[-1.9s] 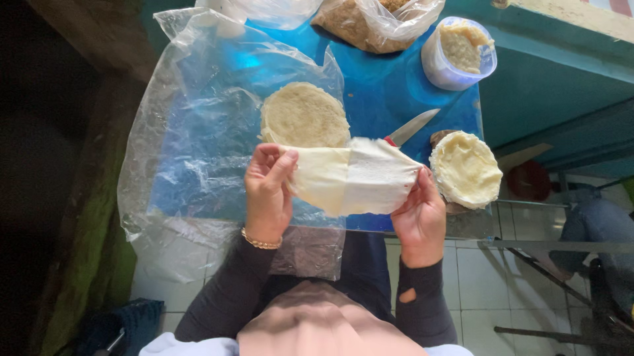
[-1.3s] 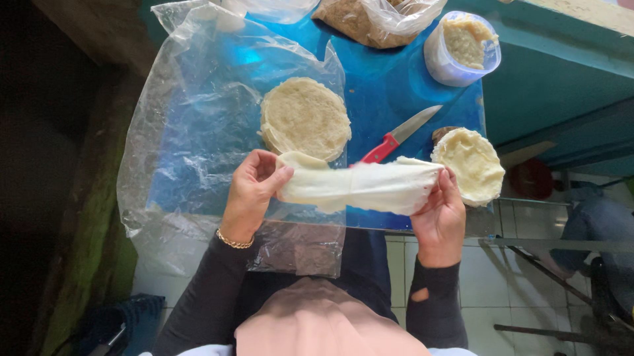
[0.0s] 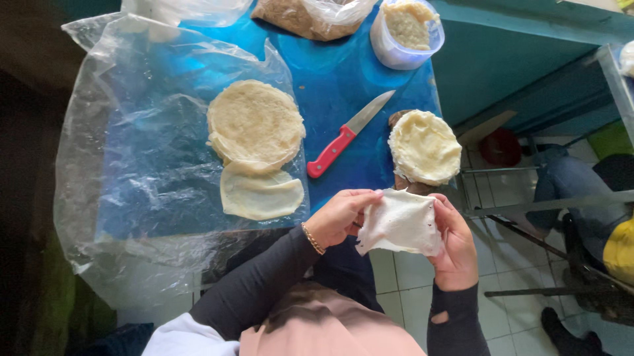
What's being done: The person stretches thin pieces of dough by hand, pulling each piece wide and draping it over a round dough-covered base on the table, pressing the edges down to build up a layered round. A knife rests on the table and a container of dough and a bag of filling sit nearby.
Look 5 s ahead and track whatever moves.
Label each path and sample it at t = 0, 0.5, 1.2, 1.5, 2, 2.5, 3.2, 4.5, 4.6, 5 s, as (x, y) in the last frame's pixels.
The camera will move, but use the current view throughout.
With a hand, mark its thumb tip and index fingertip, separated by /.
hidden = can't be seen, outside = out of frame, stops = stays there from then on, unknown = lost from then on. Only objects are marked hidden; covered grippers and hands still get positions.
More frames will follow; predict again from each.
thin dough sheet: (401, 222) (429, 213) (429, 153) (426, 150) stops
thin dough sheet: (261, 194) (261, 194) (261, 194) (261, 194) (261, 194) (261, 194) (261, 194) (343, 238) (348, 227) (329, 243)
left hand: (378, 196)/(385, 205) (411, 199)/(408, 194) (407, 147)/(403, 148) (395, 160)/(396, 161) (424, 182)/(425, 157) (425, 188)/(434, 180) (354, 157)/(354, 136) (344, 220)/(341, 209) (340, 209)/(343, 213) (348, 209)/(349, 219)
right hand: (441, 204)/(431, 198) (475, 199)/(472, 196) (455, 160)/(459, 156) (447, 174)/(448, 169) (449, 170)/(451, 166) (448, 177)/(450, 172) (422, 169)/(437, 149) (363, 195)/(358, 198) (368, 191)/(363, 195) (354, 227)/(353, 204)

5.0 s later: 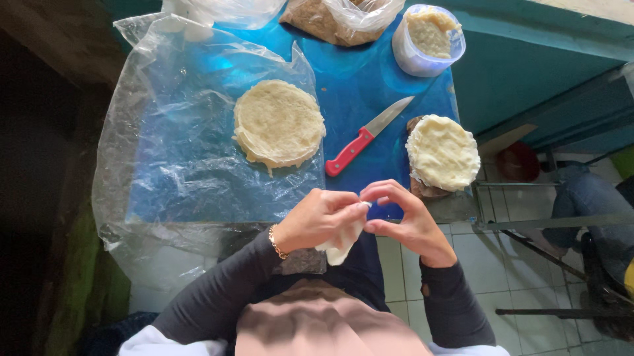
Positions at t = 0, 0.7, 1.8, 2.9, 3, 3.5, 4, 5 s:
thin dough sheet: (344, 237) (391, 211) (450, 152) (450, 150) (438, 155) stops
left hand: (362, 209)/(362, 220) (371, 203)/(369, 197) (403, 166)/(420, 165) (396, 177)/(412, 171) (372, 162)/(380, 159) (255, 152)/(257, 137) (272, 155)/(269, 149) (283, 155)/(274, 146)
right hand: (367, 228)/(367, 205) (420, 207)/(413, 204) (454, 186)/(453, 179) (463, 188)/(462, 181) (452, 178)/(453, 173) (284, 161)/(286, 152) (288, 150)/(289, 146) (287, 142)/(291, 139)

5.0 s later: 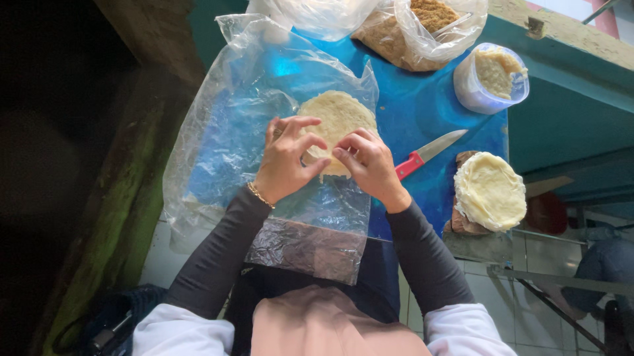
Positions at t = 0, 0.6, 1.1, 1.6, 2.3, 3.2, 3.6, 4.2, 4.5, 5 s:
thin dough sheet: (336, 125) (338, 121) (334, 125) (343, 123) (378, 124) (440, 130) (436, 177) (389, 154) (374, 173) (375, 171)
left hand: (329, 163)/(322, 153) (328, 151)/(326, 147) (321, 156)/(317, 119) (345, 109)/(347, 107) (369, 94)/(372, 92) (454, 93)/(455, 90) (410, 160)/(420, 155) (363, 164)/(376, 155) (357, 171)/(356, 171) (351, 189)/(358, 186)
right hand: (334, 151)/(339, 149) (331, 154)/(337, 149) (344, 137)/(347, 133) (331, 137)/(347, 111) (390, 113)/(390, 113) (474, 132)/(474, 135) (479, 142)/(471, 146) (412, 128)/(412, 124) (390, 158)/(397, 152) (358, 192)/(365, 184)

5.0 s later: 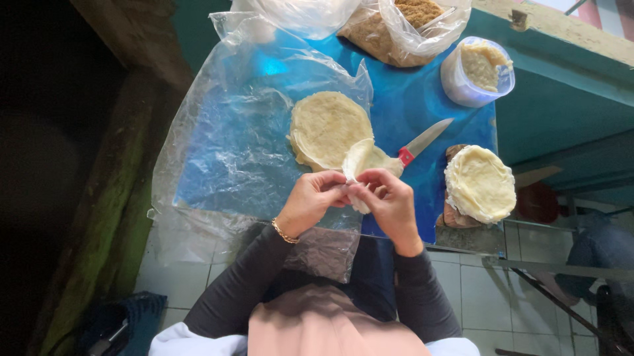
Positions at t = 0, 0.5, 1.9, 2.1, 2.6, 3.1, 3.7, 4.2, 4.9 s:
thin dough sheet: (369, 166) (372, 170) (374, 186) (373, 185) (376, 189) (381, 191) (378, 186) (359, 150) (354, 157)
left hand: (345, 185)/(352, 182) (353, 174)/(353, 175) (363, 185)/(364, 182) (368, 186)/(363, 183) (377, 192)/(376, 177) (372, 192)/(375, 178) (394, 164)/(393, 155) (363, 158)/(354, 143) (350, 154)/(353, 150)
right hand: (353, 188)/(359, 179) (362, 189)/(364, 185) (379, 190)/(380, 188) (375, 194)/(378, 191) (375, 199)/(386, 188) (394, 192)/(400, 191) (402, 163)/(400, 163) (365, 151)/(366, 149) (368, 150)/(368, 149)

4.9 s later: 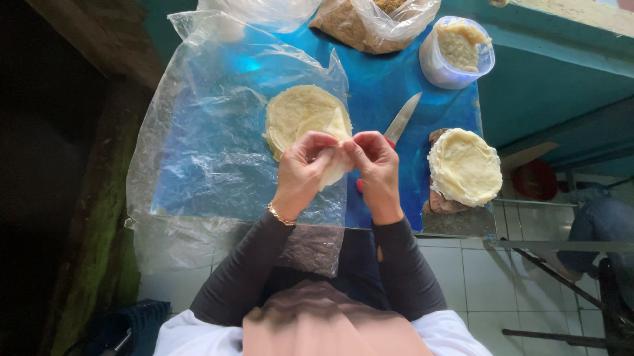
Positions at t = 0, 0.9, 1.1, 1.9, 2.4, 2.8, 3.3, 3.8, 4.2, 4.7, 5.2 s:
thin dough sheet: (337, 150) (341, 155) (337, 164) (342, 175) (344, 177) (344, 175) (341, 188) (342, 188) (340, 191) (345, 191) (349, 182)
left hand: (332, 147)/(334, 143) (337, 147)/(338, 147) (332, 148)/(332, 144) (344, 153)/(342, 153) (347, 160)/(344, 156) (342, 154)/(343, 156) (344, 164)/(343, 159) (346, 161)/(343, 162) (346, 166)/(349, 167) (347, 169)/(349, 168) (347, 166)/(345, 162)
right hand: (350, 142)/(350, 141) (356, 149)/(358, 147) (361, 156)/(361, 153) (355, 159)/(357, 152) (360, 162)/(361, 159) (359, 170)/(358, 159) (356, 170)/(360, 166) (365, 170)/(370, 165) (355, 175)/(361, 167) (359, 176)/(363, 169) (372, 175)/(374, 167)

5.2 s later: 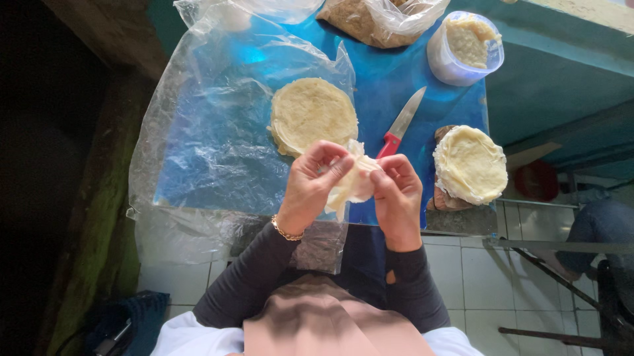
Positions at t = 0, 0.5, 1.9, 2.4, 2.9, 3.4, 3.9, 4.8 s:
left hand: (352, 161)/(350, 157) (347, 161)/(345, 155) (349, 159)/(348, 157) (342, 156)/(342, 155) (361, 163)/(359, 156) (347, 162)/(343, 153) (359, 173)/(354, 162) (359, 168)/(355, 161)
right hand: (377, 171)/(379, 164) (375, 162)/(377, 159) (382, 166)/(384, 161) (376, 163)/(380, 160) (360, 179)/(374, 159) (372, 166)/(372, 161) (361, 176)/(370, 161) (359, 174)/(366, 162)

